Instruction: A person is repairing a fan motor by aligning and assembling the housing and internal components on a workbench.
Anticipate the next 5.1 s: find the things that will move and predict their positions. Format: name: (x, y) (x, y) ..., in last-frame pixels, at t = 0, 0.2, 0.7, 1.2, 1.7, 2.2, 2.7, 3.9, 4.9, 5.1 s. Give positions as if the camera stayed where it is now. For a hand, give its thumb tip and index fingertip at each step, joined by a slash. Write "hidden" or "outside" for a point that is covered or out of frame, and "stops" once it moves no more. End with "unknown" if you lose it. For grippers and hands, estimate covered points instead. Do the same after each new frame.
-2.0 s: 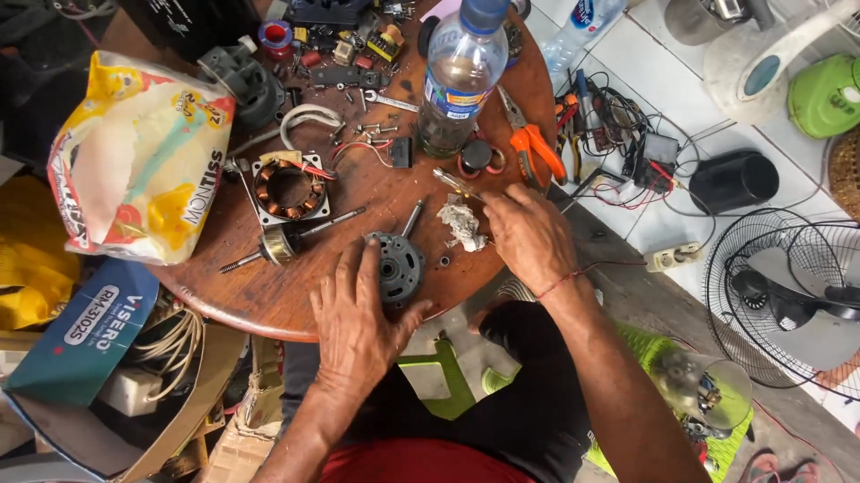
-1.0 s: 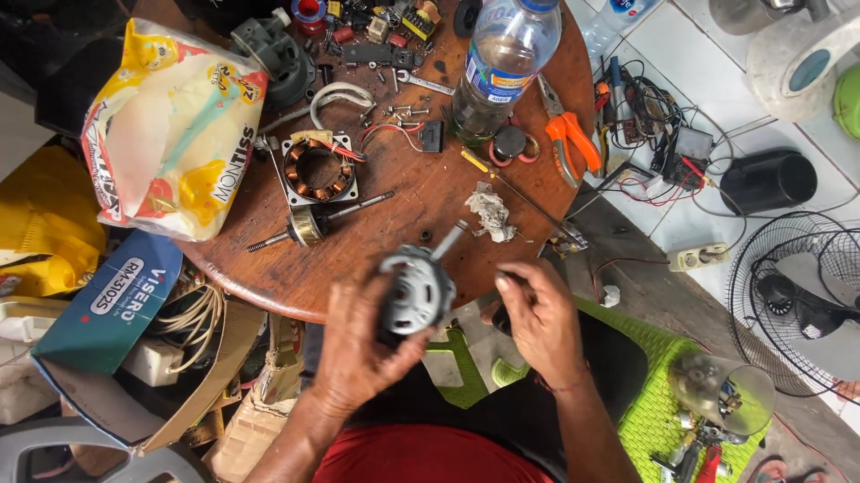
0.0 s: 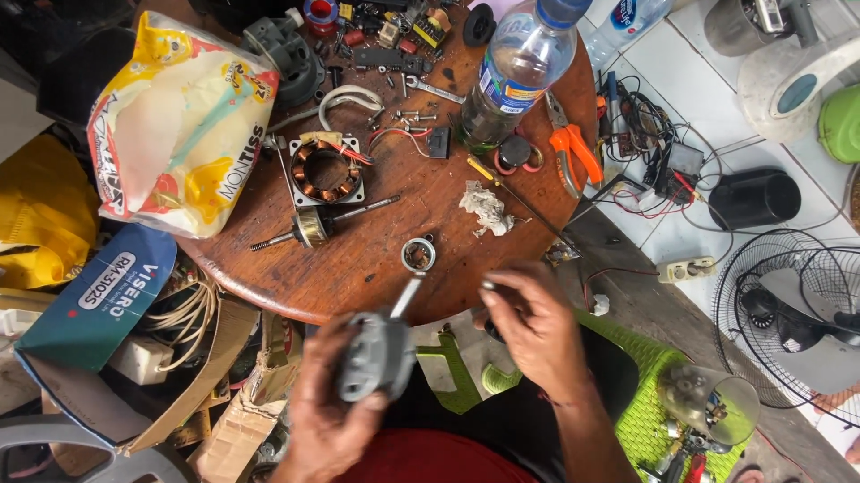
gray metal motor end housing: (374, 357) (313, 359) (306, 364) (316, 363) (323, 359) (339, 334) (350, 334) (318, 328) (348, 326) (358, 331)
metal bearing retainer ring: (418, 254) (418, 254) (411, 252) (410, 248) (410, 250) (406, 251) (406, 251) (412, 266) (366, 334) (372, 335)
small metal bushing: (488, 286) (429, 259) hidden hidden hidden (405, 250) (327, 324) (305, 322) hidden hidden
left hand: (379, 397)/(357, 331) (279, 386)/(310, 337) (269, 385)/(315, 337) (256, 366)/(305, 326) (265, 361)/(298, 332) (291, 330)/(325, 299) (314, 327)/(351, 311) (252, 333)/(308, 294) (318, 339)/(354, 298) (329, 342)/(368, 303)
right hand: (486, 296)/(486, 277) (433, 267)/(433, 252) (415, 258)/(414, 250) (419, 252)/(417, 243) (419, 258)/(416, 248) (422, 258)/(430, 244) (352, 329)/(351, 316) (409, 292)/(420, 256) (375, 356)/(372, 319) (372, 349)/(370, 318)

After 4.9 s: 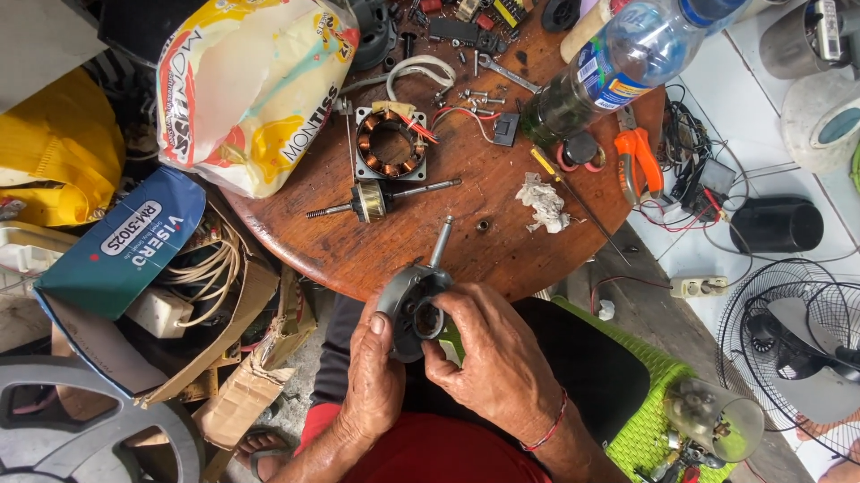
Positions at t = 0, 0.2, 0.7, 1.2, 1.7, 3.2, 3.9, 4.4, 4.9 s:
gray metal motor end housing: (407, 309) (418, 315) (428, 320) (431, 328) (436, 323) (449, 323) (443, 269) stops
metal bearing retainer ring: (427, 319) (433, 321) (429, 319) (432, 326) (435, 318) (446, 319) (439, 267) stops
small metal bushing: hidden hidden (428, 319) (434, 327) (435, 319) (445, 320) (439, 267) stops
left hand: (379, 319)/(410, 280) (391, 324)/(425, 288) (376, 303)/(425, 292) (385, 314)/(427, 296) (383, 306)/(425, 285) (440, 318)/(435, 289) (438, 262)/(424, 212) (448, 278)/(422, 254) (443, 279)/(445, 255)
right hand: (431, 342)/(435, 305) (428, 335)/(432, 304) (440, 339)/(453, 307) (429, 345)/(439, 314) (470, 343)/(484, 295) (463, 319)/(461, 293) (467, 291)/(474, 255) (463, 294)/(466, 260) (463, 293)/(467, 261)

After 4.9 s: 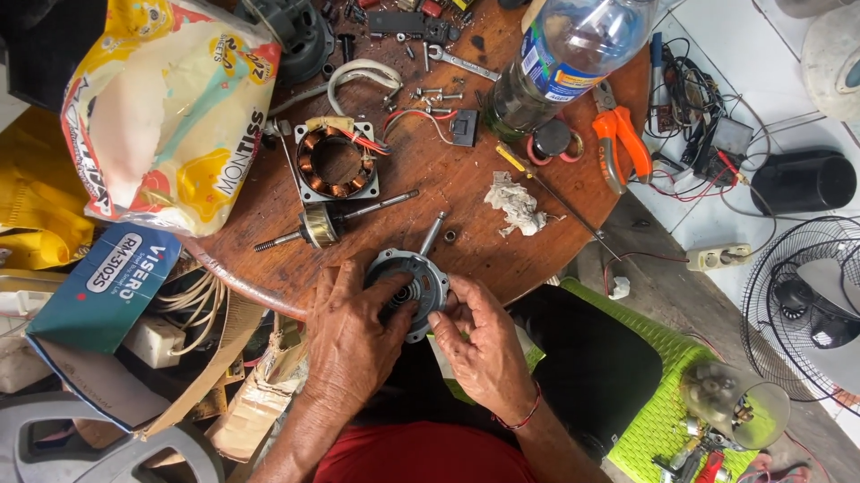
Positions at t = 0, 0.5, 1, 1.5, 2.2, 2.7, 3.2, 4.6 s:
gray metal motor end housing: (407, 293) (406, 291) (406, 290) (407, 290) (407, 292) (408, 290) (407, 293) (386, 295)
left hand: (410, 305)/(410, 278) (409, 309)/(398, 271) (413, 304)/(399, 272) (407, 307)/(394, 272) (409, 309)/(396, 270) (405, 305)/(407, 275) (379, 290)/(393, 259) (369, 293)/(366, 285)
right hand: (432, 318)/(435, 281) (434, 316)/(434, 280) (439, 306)/(437, 270) (440, 306)/(438, 269) (436, 306)/(436, 271) (440, 305)/(439, 272) (455, 294)/(449, 254) (411, 300)/(395, 293)

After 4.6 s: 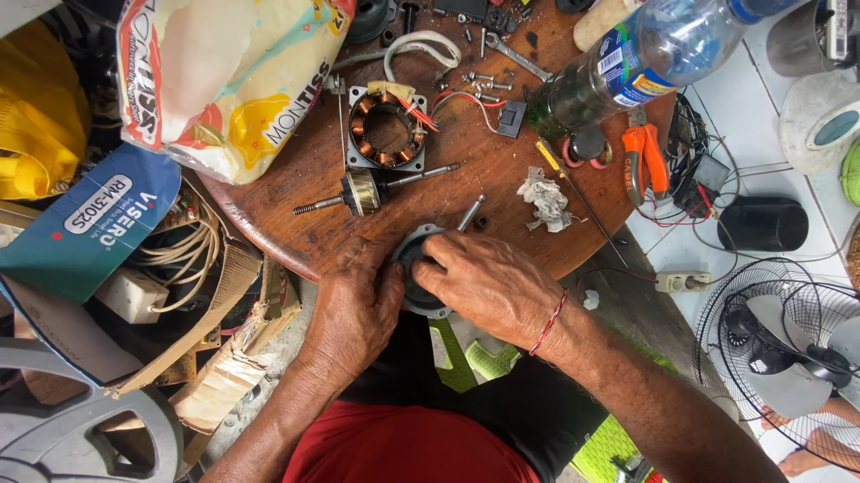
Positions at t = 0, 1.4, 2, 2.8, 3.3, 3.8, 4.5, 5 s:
gray metal motor end housing: (422, 271) (420, 270) (419, 272) (442, 273) (436, 275) (435, 277) (436, 275) (436, 270)
left hand: (407, 266)/(402, 259) (404, 265)/(395, 265) (408, 260)/(398, 262) (434, 285)/(416, 236) (436, 284)/(435, 256) (429, 277)/(434, 265) (432, 294)/(429, 264) (429, 293)/(428, 263)
right hand: (441, 280)/(425, 271) (434, 288)/(429, 270) (432, 292)/(433, 273) (495, 281)/(488, 257) (453, 269)/(474, 268) (453, 271)/(465, 257) (460, 277)/(472, 273) (436, 309)/(443, 273)

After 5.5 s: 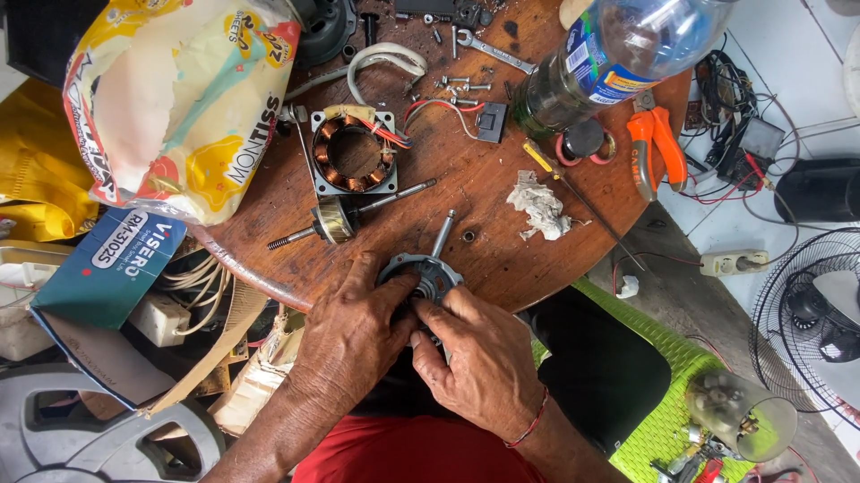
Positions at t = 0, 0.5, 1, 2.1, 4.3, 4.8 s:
right hand: (415, 338)/(415, 305) (442, 346)/(420, 298) (474, 349)/(450, 302) (490, 388)/(481, 345) (649, 159)/(664, 149) (638, 128)/(666, 124)

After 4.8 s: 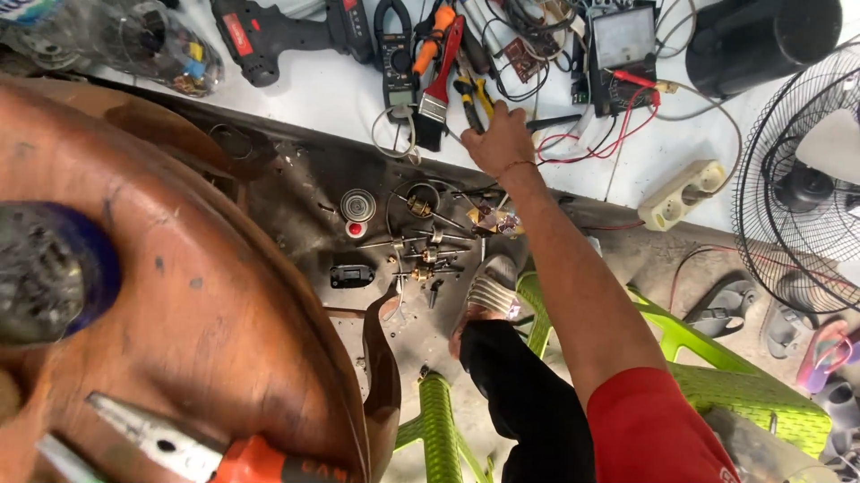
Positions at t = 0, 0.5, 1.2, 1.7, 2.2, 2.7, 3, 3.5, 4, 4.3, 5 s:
yellow and black pliers: (473, 99) (651, 464) outside outside hidden hidden hidden hidden hidden hidden hidden
right hand: (464, 132)/(496, 99) outside/(688, 425) outside outside unknown

